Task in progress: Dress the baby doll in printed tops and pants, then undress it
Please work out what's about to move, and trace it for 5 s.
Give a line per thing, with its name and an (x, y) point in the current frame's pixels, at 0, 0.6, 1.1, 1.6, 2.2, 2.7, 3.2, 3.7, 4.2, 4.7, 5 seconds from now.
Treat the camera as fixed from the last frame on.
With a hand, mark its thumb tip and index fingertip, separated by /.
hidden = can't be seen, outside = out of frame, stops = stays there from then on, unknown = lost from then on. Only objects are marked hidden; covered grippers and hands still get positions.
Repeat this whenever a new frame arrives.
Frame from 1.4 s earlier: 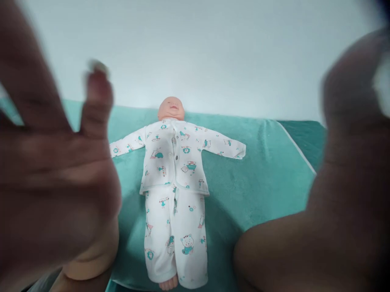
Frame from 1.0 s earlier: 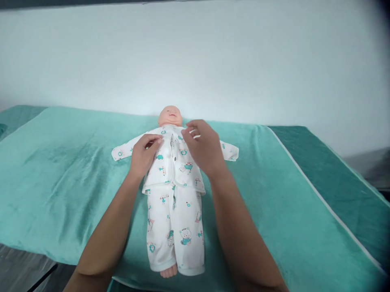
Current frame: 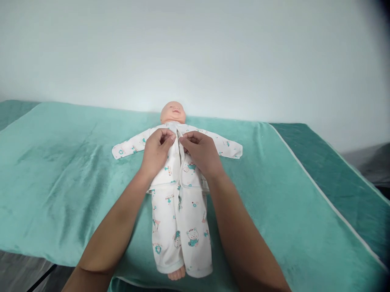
left hand: (174, 136)/(174, 137) (178, 140)/(177, 140) (180, 143)/(176, 139) (177, 144)/(173, 138) (173, 145)/(170, 140) (170, 149)/(169, 140) (171, 145)/(170, 143) (171, 160)/(174, 159) (173, 162)/(172, 159) (177, 161)/(175, 163) (178, 160)/(176, 161)
right hand: (180, 138)/(181, 142) (177, 144)/(179, 141) (174, 147)/(176, 143) (174, 151)/(174, 137) (174, 151)/(172, 136) (169, 154)/(169, 139) (175, 154)/(175, 144) (181, 164)/(184, 164) (184, 166)/(184, 164) (187, 162)/(187, 167) (183, 158)/(187, 166)

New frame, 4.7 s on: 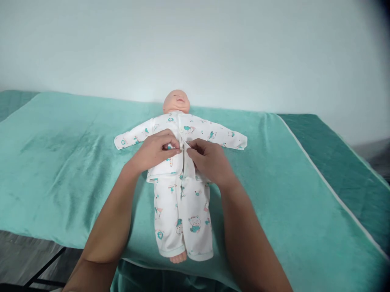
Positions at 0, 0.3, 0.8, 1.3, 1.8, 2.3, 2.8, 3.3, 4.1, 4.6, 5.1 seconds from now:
left hand: (180, 150)/(178, 152) (180, 149)/(179, 150) (185, 140)/(180, 142) (190, 139)/(184, 141) (188, 140)/(182, 143) (188, 143)/(180, 146) (190, 145)/(181, 145) (184, 148)/(180, 144) (176, 135)/(178, 136) (181, 135)/(187, 136) (182, 137)/(183, 143)
right hand: (190, 151)/(190, 157) (186, 147)/(190, 156) (191, 139)/(192, 148) (190, 138)/(189, 146) (186, 140)/(188, 148) (181, 148)/(188, 145) (179, 150)/(187, 144) (184, 146)/(191, 142) (200, 143)/(191, 146) (185, 139)/(182, 125) (182, 121)/(178, 120)

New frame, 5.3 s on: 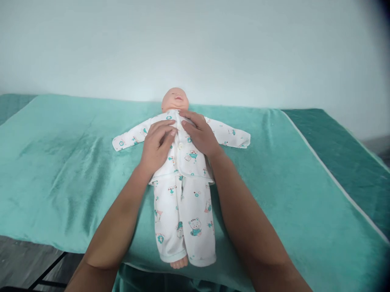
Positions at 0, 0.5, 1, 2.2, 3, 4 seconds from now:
left hand: (176, 131)/(179, 132) (177, 120)/(183, 107) (176, 120)/(181, 109) (174, 120)/(182, 117) (140, 138)/(139, 125) (111, 142)/(116, 134)
right hand: (182, 122)/(178, 116) (184, 121)/(180, 117) (184, 122)/(180, 119) (184, 123)/(178, 119) (215, 132)/(215, 124) (244, 141)/(245, 134)

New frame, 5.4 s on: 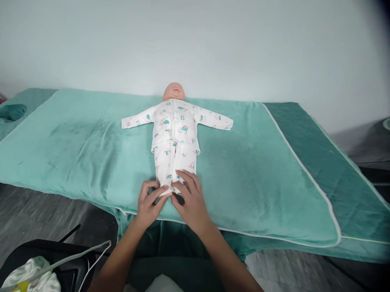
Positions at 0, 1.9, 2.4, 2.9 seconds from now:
left hand: (166, 193)/(168, 187) (149, 134)/(148, 129) (160, 122)/(161, 120) (157, 123)/(158, 120)
right hand: (175, 191)/(172, 186) (198, 124)/(197, 126) (194, 124)/(190, 124) (209, 121)/(203, 120)

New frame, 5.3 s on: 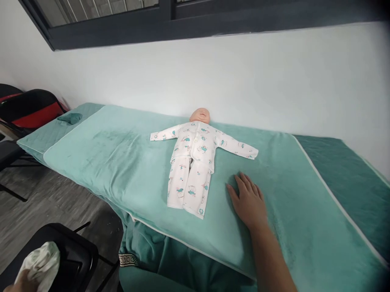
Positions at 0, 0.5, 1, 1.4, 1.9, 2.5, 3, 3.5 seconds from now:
crumpled cream baby garment: hidden hidden hidden (167, 160) (284, 167) (274, 179) (279, 189) (279, 189)
right hand: (229, 185)/(233, 176) (225, 191)/(226, 180) (222, 217)/(225, 190) (164, 184)/(186, 153) (290, 170)/(325, 164) (251, 190)/(273, 176) (210, 127)/(211, 116) (206, 125)/(200, 121)

